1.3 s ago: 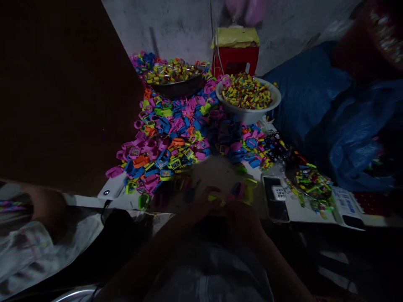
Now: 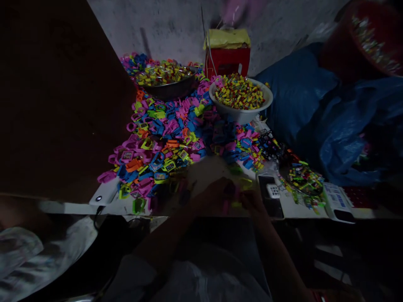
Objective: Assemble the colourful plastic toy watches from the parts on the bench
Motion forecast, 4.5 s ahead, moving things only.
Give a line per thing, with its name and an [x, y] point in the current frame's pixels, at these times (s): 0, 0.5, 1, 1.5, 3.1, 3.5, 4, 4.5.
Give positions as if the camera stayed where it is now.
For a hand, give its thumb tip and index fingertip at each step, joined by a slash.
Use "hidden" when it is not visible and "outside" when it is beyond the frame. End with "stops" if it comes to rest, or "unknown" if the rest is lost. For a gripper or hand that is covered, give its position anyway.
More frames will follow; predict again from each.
blue toy watch case: hidden [221, 187] [221, 193] [218, 202] hidden hidden hidden hidden
green toy watch case: hidden hidden hidden hidden hidden [215, 184] [205, 189] [210, 193]
right hand: [242, 196]/[241, 194] [234, 197]/[233, 193] [236, 200]/[236, 194] [232, 209]/[230, 206] [250, 171]/[251, 168] [246, 172]/[247, 169] [249, 169]/[251, 166] [233, 199]/[233, 194]

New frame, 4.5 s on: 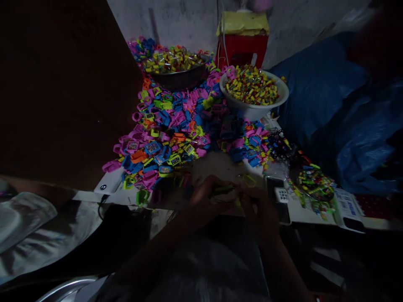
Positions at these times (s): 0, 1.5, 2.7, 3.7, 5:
green toy watch case: [223, 194] [136, 145] stops
yellow toy watch case: hidden [241, 202] [240, 206] [184, 159] [144, 136]
left hand: [234, 207]/[225, 189] [206, 168]/[207, 162] [244, 219]/[243, 199] [190, 164]/[187, 148] unknown
right hand: [242, 199]/[242, 194] [236, 174]/[234, 171] [254, 214]/[257, 214] [244, 175]/[242, 170] [255, 194]/[255, 192]

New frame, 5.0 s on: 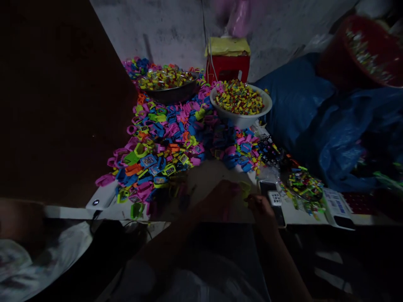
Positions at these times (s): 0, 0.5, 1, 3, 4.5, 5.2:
right hand: [249, 199]/[249, 197] [241, 204]/[242, 199] [238, 207]/[237, 203] [250, 207]/[247, 204] [223, 181]/[224, 173] [226, 259]/[225, 246]

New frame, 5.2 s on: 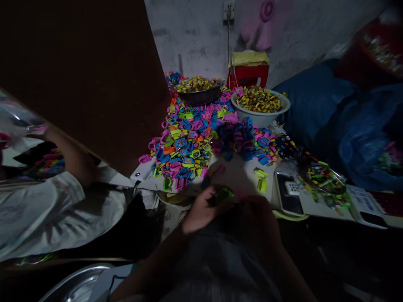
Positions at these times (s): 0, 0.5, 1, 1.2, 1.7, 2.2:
green toy watch case: [223, 196] [221, 220] [212, 218] [198, 224] [137, 193] hidden
left hand: [234, 207]/[230, 192] [232, 230]/[235, 218] [222, 228]/[224, 220] [209, 231]/[213, 226] [142, 191]/[150, 186] [160, 129]/[158, 128]
right hand: [244, 208]/[243, 202] [241, 225]/[238, 222] [226, 228]/[223, 226] [215, 229]/[213, 232] [181, 212]/[180, 198] [201, 195]/[196, 198]

